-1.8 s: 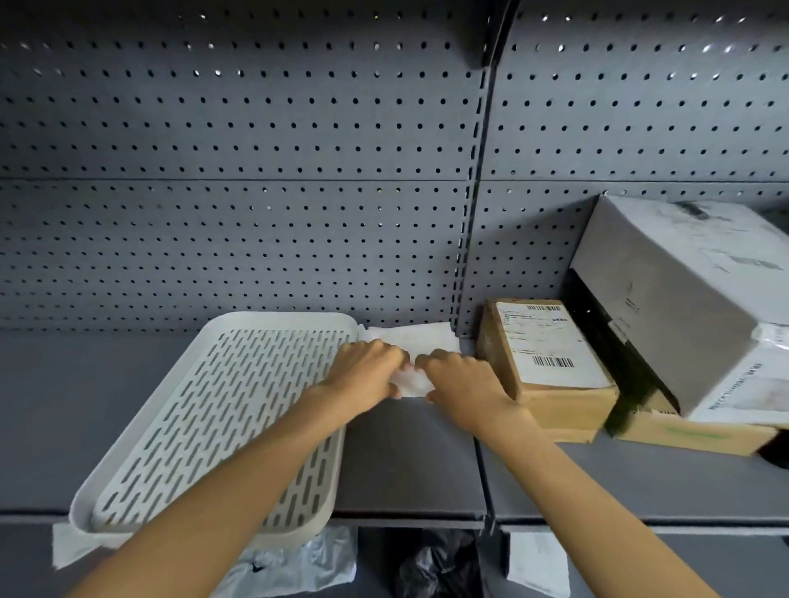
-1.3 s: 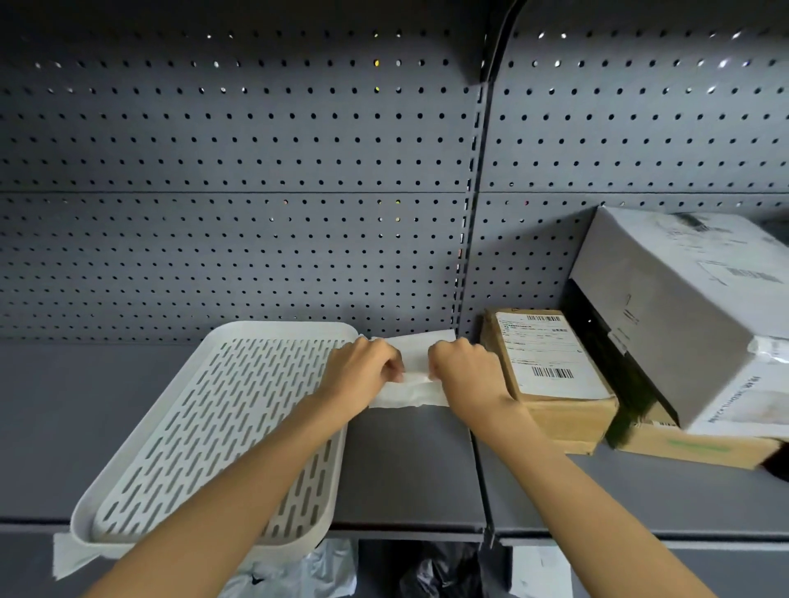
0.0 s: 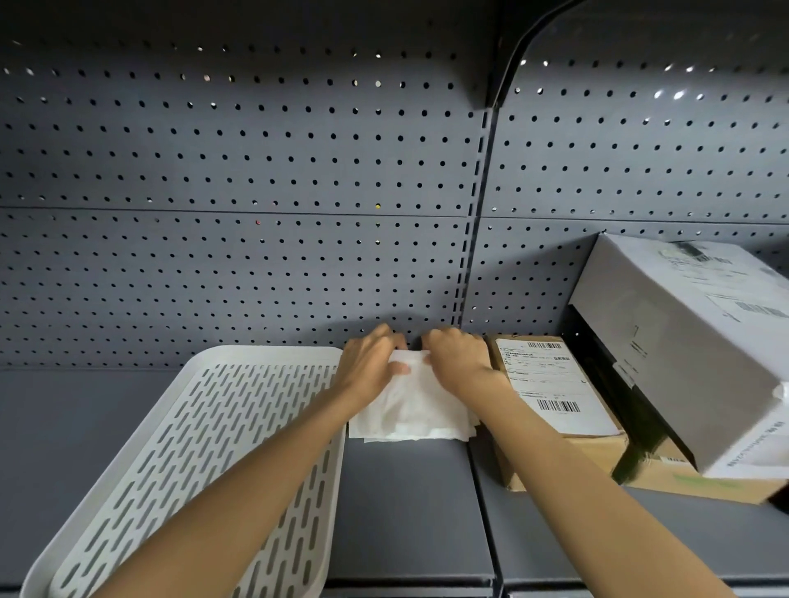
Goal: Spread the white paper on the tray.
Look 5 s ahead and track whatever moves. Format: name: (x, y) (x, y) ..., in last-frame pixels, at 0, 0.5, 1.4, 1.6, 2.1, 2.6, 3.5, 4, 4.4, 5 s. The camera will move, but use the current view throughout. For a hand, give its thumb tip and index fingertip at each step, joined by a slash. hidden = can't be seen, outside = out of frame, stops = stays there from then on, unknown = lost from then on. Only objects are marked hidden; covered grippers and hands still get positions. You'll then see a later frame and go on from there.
white paper sheet: (413, 397) (402, 351) (122, 401) (29, 394) (17, 429) outside outside (31, 453) (94, 441) (56, 481)
left hand: (411, 362)/(401, 349) (350, 298)/(361, 291) (115, 308)/(120, 321) (109, 297)/(108, 315) (104, 314)/(109, 334) (151, 340)/(142, 360) (36, 382)/(108, 327) (55, 411)/(160, 362) (152, 398)/(197, 377) (134, 383)/(173, 379)
right hand: (442, 354)/(433, 340) (470, 297)/(442, 275) (198, 295)/(221, 313) (34, 233)/(88, 322) (131, 314)/(162, 241) (55, 391)/(60, 338) (135, 304)/(156, 321) (170, 316)/(175, 331) (167, 347)/(178, 362) (161, 341)/(162, 359)

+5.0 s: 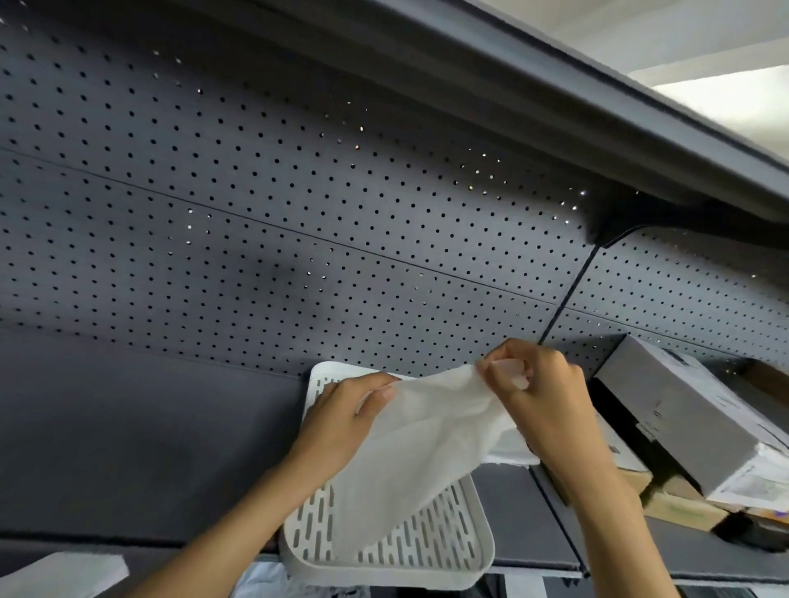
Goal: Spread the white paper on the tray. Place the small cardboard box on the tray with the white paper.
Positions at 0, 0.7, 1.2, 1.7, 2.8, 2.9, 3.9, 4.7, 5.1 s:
white paper sheet: (413, 444) (424, 451) (396, 489) (382, 463) (374, 475) (371, 477) (379, 471) stops
small brown cardboard box: (620, 459) (620, 459) (620, 459) (620, 459) (620, 459) (620, 459) (603, 451) (605, 425) (600, 403)
left hand: (389, 384)/(403, 385) (425, 327)/(414, 363) (358, 395)/(336, 398) (339, 358)/(340, 363) (384, 434)/(370, 396) (389, 431)/(372, 394) (612, 446)/(587, 404) (614, 431)/(569, 386) (567, 394)/(569, 369)
right hand: (485, 361)/(483, 373) (572, 318)/(558, 348) (491, 416)/(480, 420) (462, 393)/(440, 375) (400, 420)/(409, 397) (400, 417)/(410, 393) (638, 453)/(622, 422) (628, 432)/(619, 408) (616, 413)/(626, 381)

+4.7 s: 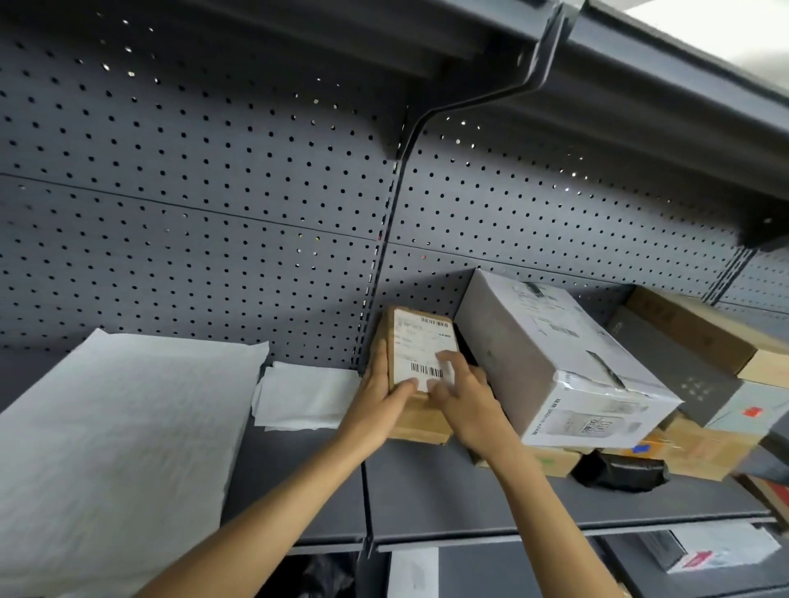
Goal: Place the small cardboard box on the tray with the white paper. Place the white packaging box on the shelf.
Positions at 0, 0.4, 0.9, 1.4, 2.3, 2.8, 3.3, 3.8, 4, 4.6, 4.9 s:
small brown cardboard box: (417, 372) (373, 344) (277, 327) (232, 321) (138, 357) (112, 417) (106, 430) (115, 428) stops
white packaging box: (561, 358) (561, 358) (561, 358) (561, 358) (561, 358) (561, 358) (561, 358) (561, 358) (561, 358) (561, 358) (524, 354)
left hand: (417, 379)/(389, 333) (320, 338)/(334, 309) (269, 377)/(192, 278) (209, 378)/(115, 269) (63, 320)/(84, 287) (70, 391)/(90, 350) (57, 411)/(79, 372) (178, 363)/(187, 361) (296, 364)/(302, 367) (574, 364)/(565, 333) (585, 370)/(554, 325)
right hand: (435, 378)/(438, 351) (381, 355)/(408, 316) (310, 310)/(331, 292) (262, 313)/(260, 286) (136, 359)/(152, 315) (97, 403)/(127, 368) (82, 420)/(126, 382) (218, 395)/(221, 412) (359, 369)/(356, 407) (701, 340)/(671, 337) (648, 374)/(639, 361)

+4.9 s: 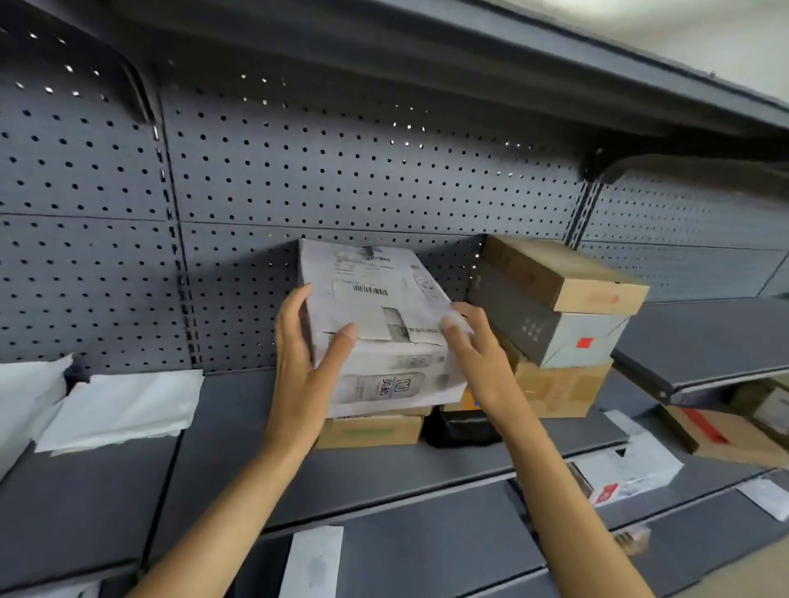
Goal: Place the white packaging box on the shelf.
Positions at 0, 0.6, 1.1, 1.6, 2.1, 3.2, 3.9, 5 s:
white packaging box: (376, 323) (366, 320) (93, 304) outside hidden outside outside outside
left hand: (353, 328)/(321, 284) (320, 315)/(299, 286) outside unknown
right hand: (444, 321)/(443, 310) (436, 307)/(423, 288) (166, 268)/(172, 240) unknown

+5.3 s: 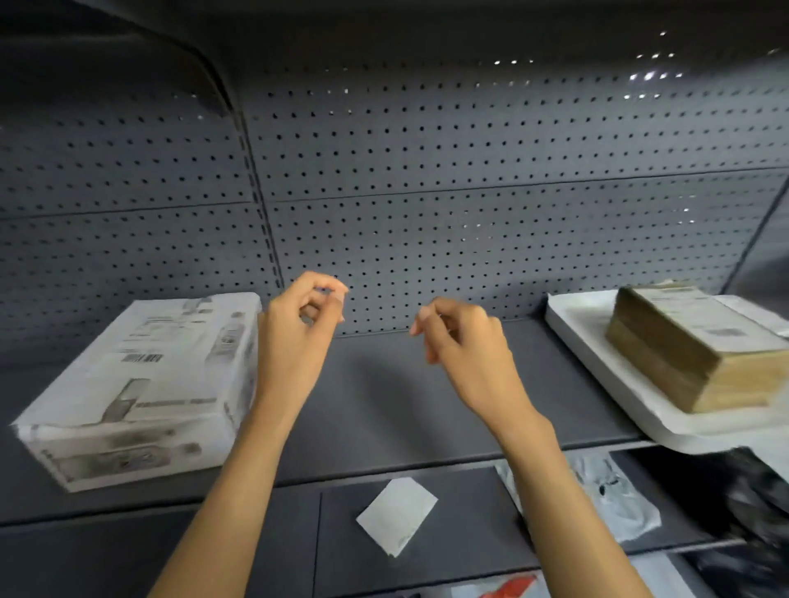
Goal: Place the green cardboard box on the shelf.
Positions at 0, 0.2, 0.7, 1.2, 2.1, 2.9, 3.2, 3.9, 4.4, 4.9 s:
stack of green-edged cardboard boxes: hidden outside outside outside outside outside outside outside (779, 263) (637, 325)
left hand: (333, 300)/(345, 297) (471, 297)/(488, 294) outside outside outside outside outside outside outside outside
right hand: (425, 307)/(418, 338) (581, 301)/(571, 340) outside outside outside outside outside outside outside outside

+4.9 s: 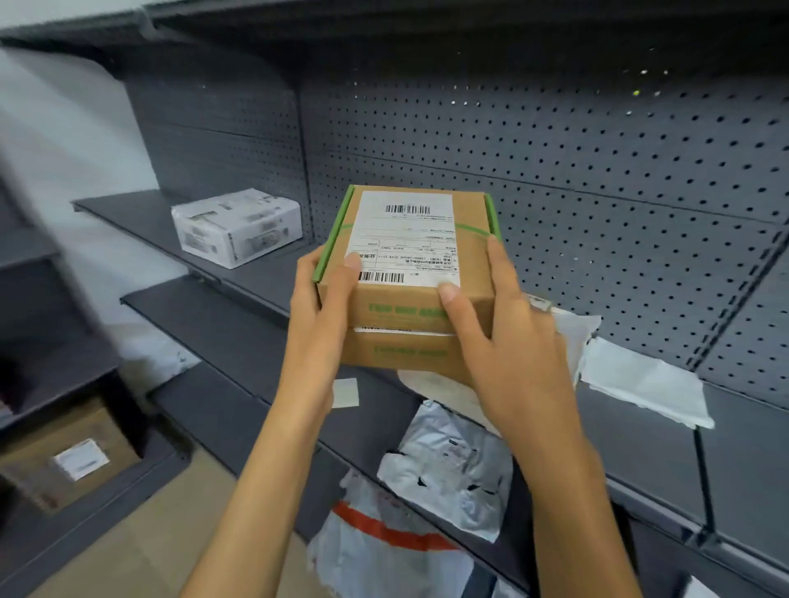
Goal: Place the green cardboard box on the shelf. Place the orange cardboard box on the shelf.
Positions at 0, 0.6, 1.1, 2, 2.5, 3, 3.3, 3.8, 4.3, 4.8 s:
stack of green-edged cardboard boxes: (407, 274) (300, 263) (311, 247) (329, 271) (338, 269) (331, 263) (324, 258) (324, 258) hidden hidden
left hand: (352, 256)/(353, 239) (225, 236)/(228, 228) (243, 207)/(247, 201) (261, 218)/(260, 209) (258, 218)/(259, 205) (264, 230)/(274, 214) (296, 228)/(308, 225) (383, 269)/(394, 269) (595, 452)/(622, 459) outside
right hand: (452, 281)/(495, 229) (286, 239)/(317, 206) (285, 208)/(315, 186) (291, 234)/(316, 219) (292, 231)/(313, 217) (277, 228)/(300, 210) (310, 232)/(309, 227) (429, 287)/(421, 281) (715, 564)/(667, 518) outside

